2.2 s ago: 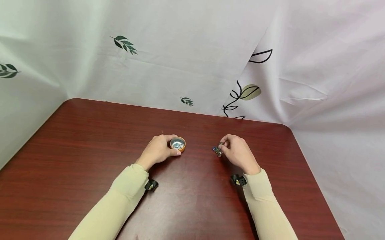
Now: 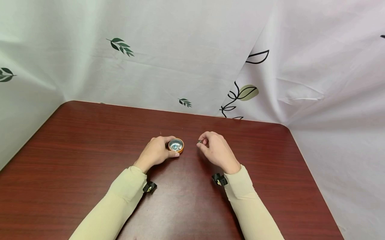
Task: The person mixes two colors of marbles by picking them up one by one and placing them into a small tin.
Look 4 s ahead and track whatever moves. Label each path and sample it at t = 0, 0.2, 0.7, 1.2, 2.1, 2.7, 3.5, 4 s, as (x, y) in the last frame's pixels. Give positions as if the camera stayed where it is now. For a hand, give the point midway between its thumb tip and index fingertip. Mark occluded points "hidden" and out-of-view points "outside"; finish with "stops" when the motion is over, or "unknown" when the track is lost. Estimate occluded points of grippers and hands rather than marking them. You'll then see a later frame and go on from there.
dark green glass marble: (200, 141) (198, 141) (193, 141) (188, 142) (181, 143) (179, 145) stops
right hand: (196, 145) (194, 145) (190, 144) (184, 145) (176, 146) (175, 148) stops

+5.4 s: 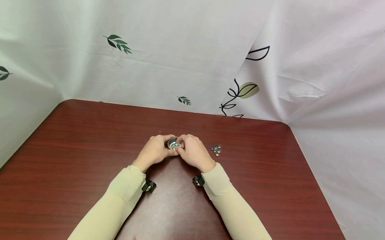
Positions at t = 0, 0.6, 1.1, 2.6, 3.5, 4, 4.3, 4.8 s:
right hand: (173, 147) (175, 145) (180, 143) (195, 137) (202, 136) (207, 136) (210, 137) (214, 139)

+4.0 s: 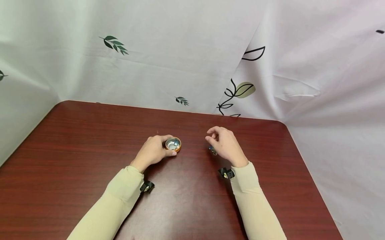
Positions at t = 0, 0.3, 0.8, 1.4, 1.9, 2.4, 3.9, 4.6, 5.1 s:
right hand: (204, 136) (208, 137) (212, 138) (214, 142) (215, 144) stops

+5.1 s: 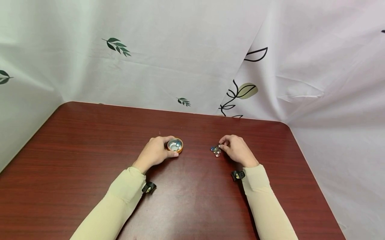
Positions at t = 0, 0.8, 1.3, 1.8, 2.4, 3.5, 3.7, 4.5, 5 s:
clear glass marble: (220, 144) (220, 141) (219, 140) (216, 139) (211, 139) (202, 139) (199, 139) (191, 141) (186, 142)

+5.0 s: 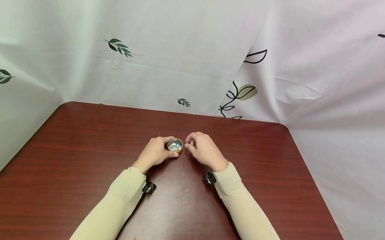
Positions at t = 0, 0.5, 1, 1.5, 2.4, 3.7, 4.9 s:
clear glass marble: (186, 143) (183, 144) (181, 144) (179, 145) (178, 146) (178, 146) hidden
right hand: (184, 145) (179, 146) (176, 146) (174, 147) (173, 148) (174, 147) (181, 147)

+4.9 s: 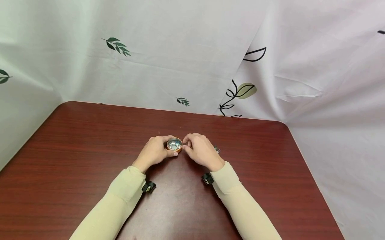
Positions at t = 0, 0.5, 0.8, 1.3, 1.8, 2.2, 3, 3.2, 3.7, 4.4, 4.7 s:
right hand: (180, 146) (189, 145) (192, 144) (197, 144) (203, 143) (207, 144) (214, 144) (215, 145) (217, 147) stops

